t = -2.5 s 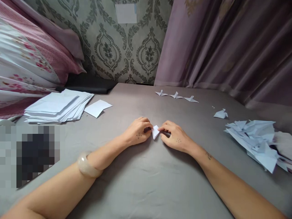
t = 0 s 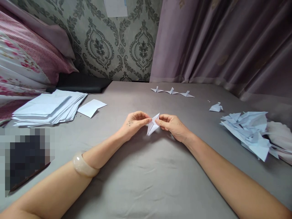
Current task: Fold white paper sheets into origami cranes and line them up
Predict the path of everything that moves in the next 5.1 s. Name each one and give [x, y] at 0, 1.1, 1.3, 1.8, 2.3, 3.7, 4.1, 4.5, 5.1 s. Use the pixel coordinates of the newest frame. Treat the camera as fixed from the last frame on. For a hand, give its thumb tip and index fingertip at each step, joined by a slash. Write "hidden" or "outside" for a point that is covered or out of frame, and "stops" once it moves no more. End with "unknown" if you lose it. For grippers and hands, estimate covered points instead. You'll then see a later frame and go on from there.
partly folded white paper crane: [153, 124] [151, 117] [152, 121] [150, 130] [150, 130] [153, 116] [152, 115] stops
left hand: [152, 119]/[150, 119] [150, 118]/[152, 119] [150, 123]/[152, 123] [145, 133]/[151, 132] [147, 126]/[146, 130] [151, 120]/[149, 120] [153, 119]/[152, 120] [153, 119]/[152, 120] [150, 117]/[149, 120]
right hand: [156, 121]/[155, 122] [154, 120]/[154, 117] [157, 121]/[153, 122] [159, 130]/[153, 131] [155, 128]/[154, 132] [156, 119]/[155, 114] [153, 121]/[152, 116] [152, 121]/[151, 121] [154, 121]/[157, 116]

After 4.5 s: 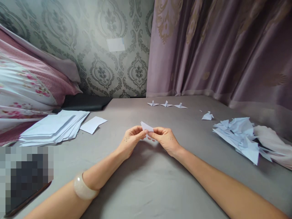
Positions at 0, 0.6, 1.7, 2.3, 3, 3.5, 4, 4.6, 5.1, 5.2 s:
partly folded white paper crane: [147, 127] [146, 128] [150, 127] [147, 131] [147, 132] [151, 132] [149, 134] [148, 133] stops
right hand: [148, 133]/[147, 133] [150, 133]/[152, 128] [152, 129]/[151, 128] [149, 131]/[149, 131] [151, 134]/[146, 132] [153, 130]/[150, 130] [151, 132]/[148, 131] [148, 134]/[148, 132] stops

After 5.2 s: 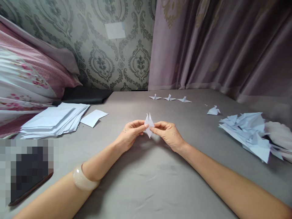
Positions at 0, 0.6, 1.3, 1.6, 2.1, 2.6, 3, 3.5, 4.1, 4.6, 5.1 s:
partly folded white paper crane: [149, 125] [149, 123] [151, 126] [151, 128] [150, 130] [148, 130] [150, 134] stops
left hand: [149, 126]/[148, 125] [149, 126]/[149, 125] [152, 128]/[153, 129] [152, 128]/[154, 129] [152, 128]/[155, 131] [149, 125]/[150, 127] [147, 132]/[149, 130] [144, 134]/[151, 134] [145, 134]/[148, 135] [147, 131]/[146, 135] [147, 131]/[145, 134]
right hand: [151, 128]/[151, 128] [154, 129]/[153, 124] [152, 125]/[154, 129] [152, 126]/[150, 126] [153, 123]/[151, 130] [150, 127]/[153, 124] [153, 131]/[152, 132] [155, 134]/[151, 135] [153, 133]/[153, 137] stops

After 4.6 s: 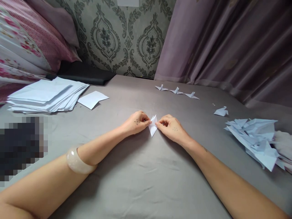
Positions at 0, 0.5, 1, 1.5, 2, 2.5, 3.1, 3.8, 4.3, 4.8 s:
partly folded white paper crane: [153, 126] [153, 126] [153, 127] [154, 126] [152, 126] [153, 126] [155, 121] [155, 115] [157, 111] [155, 123]
left hand: [152, 122]/[149, 126] [151, 122]/[148, 125] [152, 124]/[147, 125] [147, 130]/[151, 132] [146, 120]/[146, 123] [150, 124]/[148, 125] [155, 120]/[151, 121] [156, 117]/[150, 106] [156, 115]/[154, 116] [151, 122]/[151, 125]
right hand: [156, 123]/[157, 127] [156, 124]/[157, 129] [156, 125]/[159, 129] [159, 127]/[153, 127] [162, 129]/[154, 128] [159, 125]/[157, 118] [159, 122]/[159, 122] [159, 118]/[159, 117] [157, 119]/[158, 116] [162, 124]/[157, 125]

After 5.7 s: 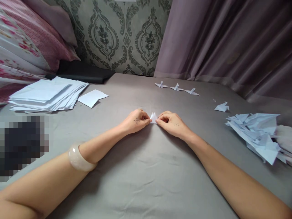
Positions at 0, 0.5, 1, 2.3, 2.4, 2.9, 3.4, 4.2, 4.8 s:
partly folded white paper crane: [154, 119] [153, 119] [153, 119] [154, 119] [154, 119] [154, 126] [154, 127] [152, 124] [151, 123]
left hand: [152, 120]/[149, 124] [151, 120]/[147, 125] [153, 121]/[147, 124] [143, 119]/[149, 117] [143, 118]/[149, 116] [148, 123]/[152, 118] [153, 124]/[151, 126] [150, 121]/[147, 124] [147, 120]/[151, 115]
right hand: [157, 121]/[158, 125] [157, 120]/[160, 125] [156, 121]/[160, 125] [166, 122]/[160, 119] [165, 122]/[159, 118] [161, 128]/[154, 129] [163, 126]/[156, 126] [157, 122]/[157, 125] [166, 121]/[162, 119]

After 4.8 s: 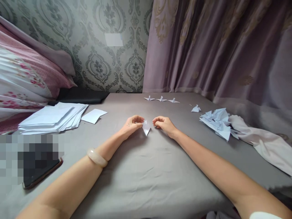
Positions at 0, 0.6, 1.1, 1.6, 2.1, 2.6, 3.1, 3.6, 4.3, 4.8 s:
left hand: [142, 125]/[144, 121] [150, 127]/[146, 129] [151, 127]/[146, 129] [149, 127]/[147, 128] [149, 127]/[146, 129] [149, 125]/[146, 125] [148, 125]/[147, 125] [149, 124]/[147, 125] [150, 124]/[148, 125] [146, 121]/[144, 123]
right hand: [156, 124]/[153, 122] [153, 128]/[150, 126] [153, 127]/[149, 127] [155, 129]/[149, 128] [148, 123]/[149, 127] [147, 124]/[150, 127] [148, 123]/[150, 127] [148, 125]/[150, 125] [149, 124]/[151, 125] [150, 120]/[152, 122]

